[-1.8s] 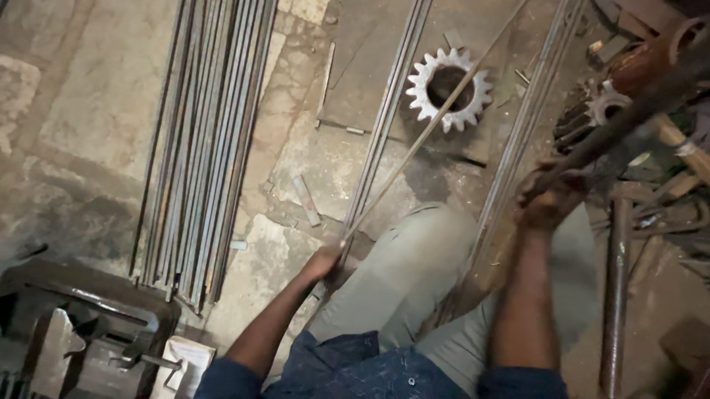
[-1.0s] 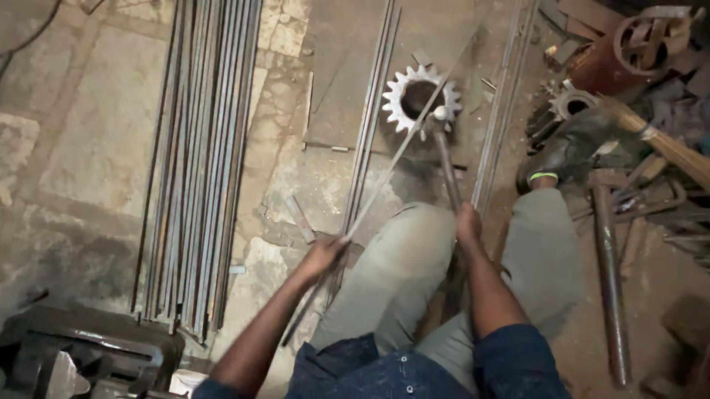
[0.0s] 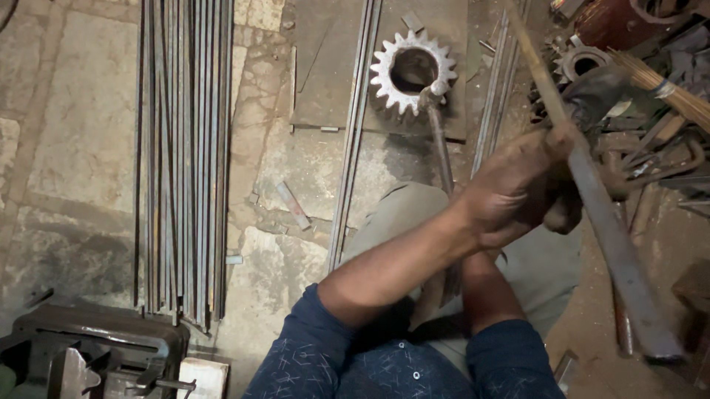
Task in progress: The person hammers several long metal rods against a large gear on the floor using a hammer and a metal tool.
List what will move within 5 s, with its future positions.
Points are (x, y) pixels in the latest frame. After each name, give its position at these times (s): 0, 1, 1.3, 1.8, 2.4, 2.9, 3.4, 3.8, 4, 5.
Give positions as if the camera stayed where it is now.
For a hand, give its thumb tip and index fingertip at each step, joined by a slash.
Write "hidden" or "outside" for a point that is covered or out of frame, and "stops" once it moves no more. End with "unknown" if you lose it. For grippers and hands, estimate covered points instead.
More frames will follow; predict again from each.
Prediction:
long thin metal rod: (560, 120) (370, 184) (384, 155) (365, 192) (395, 105) (481, 116) (542, 105) (581, 79) (590, 76) (380, 129)
ball-peen hammer: (439, 142) (473, 132) (573, 84) (476, 101) (452, 128) (445, 121) (444, 133) (447, 124) (447, 128) (456, 132)
left hand: (556, 137)/(587, 171) (349, 217)/(346, 222) (305, 292)/(302, 288) (292, 323)/(289, 321) (337, 223)/(336, 232) (461, 256)/(479, 210) (556, 226)/(583, 178) (607, 186)/(634, 132) (618, 184)/(651, 122) (334, 221)/(335, 235)
right hand: (459, 195)/(457, 198) (470, 177)/(463, 179) (526, 132)/(510, 126) (464, 145)/(474, 156) (450, 166)/(461, 176) (447, 168)/(453, 185) (450, 171)/(450, 187) (455, 165)/(453, 180) (455, 167)/(454, 182) (450, 169)/(448, 183)

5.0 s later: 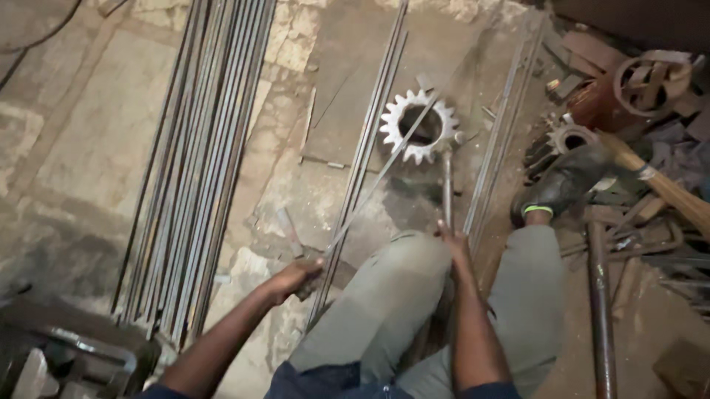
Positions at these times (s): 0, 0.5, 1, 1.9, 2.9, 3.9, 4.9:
long thin metal rod: (379, 177) (440, 93) (441, 102) (408, 147) (413, 144) hidden (370, 179)
ball-peen hammer: (448, 188) (449, 187) (476, 156) (445, 177) stops
left hand: (324, 260)/(324, 273) (390, 175)/(386, 195) (408, 157)/(400, 177) (317, 269)/(311, 273) (381, 193)/(367, 184) unknown
right hand: (440, 223)/(438, 236) (441, 221)/(436, 235) (462, 202)/(452, 209) (450, 212)/(450, 230) (444, 209)/(444, 224) (445, 208)/(444, 217) (445, 203)/(444, 221)

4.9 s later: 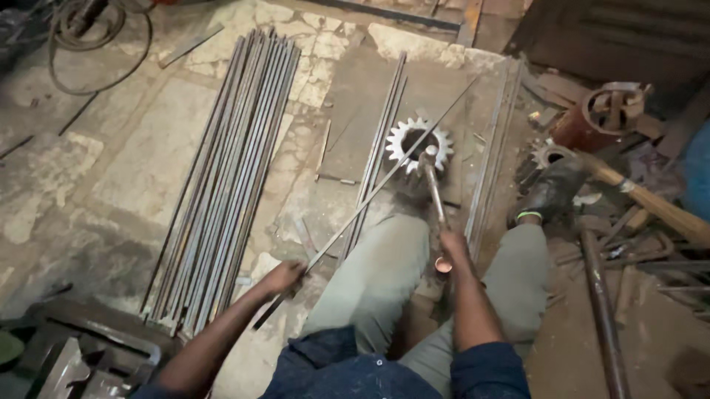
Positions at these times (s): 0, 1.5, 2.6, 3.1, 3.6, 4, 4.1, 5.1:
long thin metal rod: (372, 196) (474, 152) (374, 222) (364, 240) (359, 246) (375, 215) (381, 204) (490, 143)
ball-peen hammer: (436, 196) (429, 202) (502, 168) (479, 161) (459, 183) (440, 210) (438, 212) (432, 205)
left hand: (304, 264)/(305, 277) (478, 156)/(493, 189) (289, 319)/(285, 319) (270, 349)/(265, 352) (259, 356)/(253, 358) (328, 275)/(330, 273) (333, 268)/(334, 271) (498, 194)/(515, 192)
right hand: (439, 219)/(440, 238) (448, 238)/(443, 259) (482, 210)/(475, 211) (473, 199)/(467, 209) (453, 215)/(457, 229) (443, 238)/(449, 254) (444, 237)/(448, 256) (447, 242)/(446, 262)

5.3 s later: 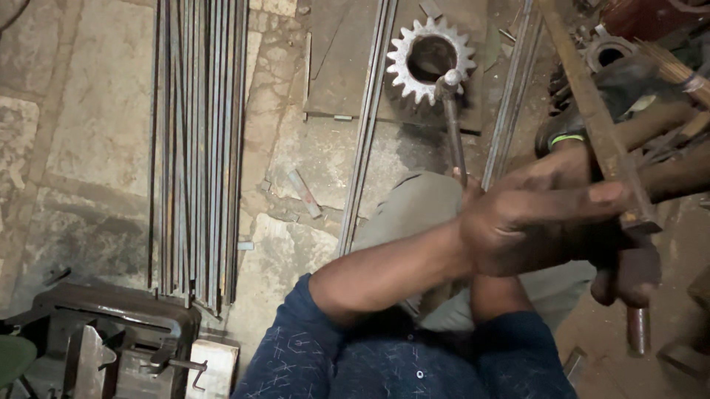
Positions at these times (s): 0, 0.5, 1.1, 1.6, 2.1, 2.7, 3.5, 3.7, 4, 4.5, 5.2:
long thin metal rod: (588, 100) (447, 132) (414, 122) (379, 165) (363, 190) (348, 207) (364, 184) (374, 186) (373, 189) (410, 130) (409, 130)
ball-peen hammer: (454, 131) (470, 158) (457, 138) (534, 81) (511, 84) (540, 56) (477, 120) (478, 125) (476, 123) (479, 124) (503, 113)
left hand: (602, 198)/(632, 156) (441, 92)/(458, 102) (401, 139)/(400, 155) (371, 169)/(367, 185) (355, 197)/(352, 205) (335, 219)/(332, 234) (351, 208)/(346, 204) (368, 202)/(362, 199) (371, 201)/(363, 200) (410, 137)/(399, 135) (408, 138)/(399, 132)
right hand: (475, 180)/(471, 200) (467, 180)/(464, 199) (462, 179)/(460, 199) (519, 148)/(504, 162) (505, 136)/(497, 152) (526, 121)/(510, 137) (474, 158)/(474, 178) (469, 167)/(474, 180) (463, 172)/(471, 176) (470, 178)/(473, 179) (527, 156)/(542, 150)

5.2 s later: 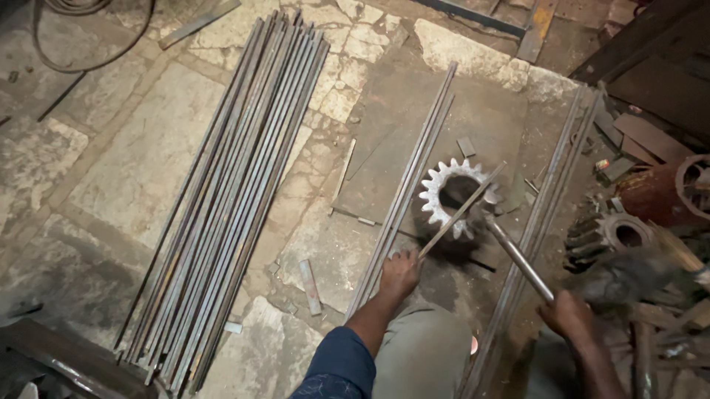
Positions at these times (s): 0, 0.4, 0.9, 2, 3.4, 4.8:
long thin metal rod: (424, 253) (420, 246) (417, 247) (419, 249) (419, 256) (417, 269)
ball-peen hammer: (517, 257) (512, 246) (512, 245) (515, 248) (521, 248) (590, 167)
left hand: (422, 261)/(414, 252) (410, 262)/(405, 255) (416, 258)/(406, 253) (417, 260)/(406, 255) (415, 270)/(406, 264) (408, 282)/(404, 276)
right hand: (538, 309)/(554, 305) (537, 295)/(538, 275) (530, 287)/(531, 264) (540, 291)/(536, 265) (521, 302)/(523, 299) (578, 191)/(579, 189)

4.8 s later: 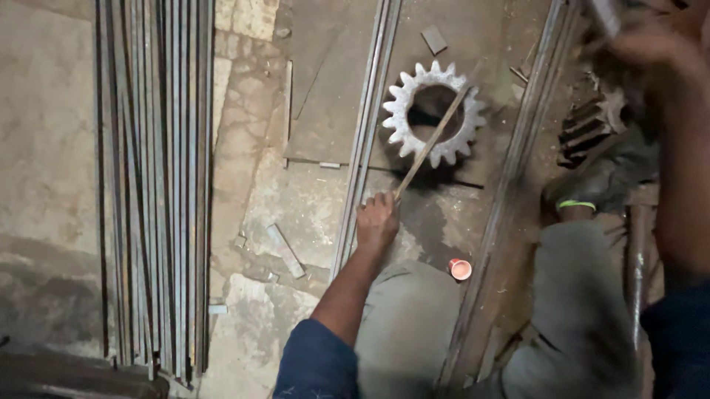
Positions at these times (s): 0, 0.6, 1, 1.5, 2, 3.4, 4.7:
long thin metal rod: (402, 188) (403, 189) (400, 186) (375, 215) (390, 157) (410, 110) (458, 241)
ball-peen hammer: (605, 17) (625, 25) (527, 100) (485, 215) (484, 204) stops
left hand: (393, 205)/(389, 199) (389, 209)/(388, 200) (396, 201)/(388, 198) (359, 242)/(356, 240) (347, 251)/(339, 247) (335, 228)/(329, 224) (411, 311)/(423, 277)
right hand: (586, 54)/(588, 51) (604, 52)/(602, 57) (530, 147)/(531, 147) (465, 208)/(468, 214) (483, 228)/(489, 194) (502, 206)/(574, 188) (499, 201)/(523, 188)

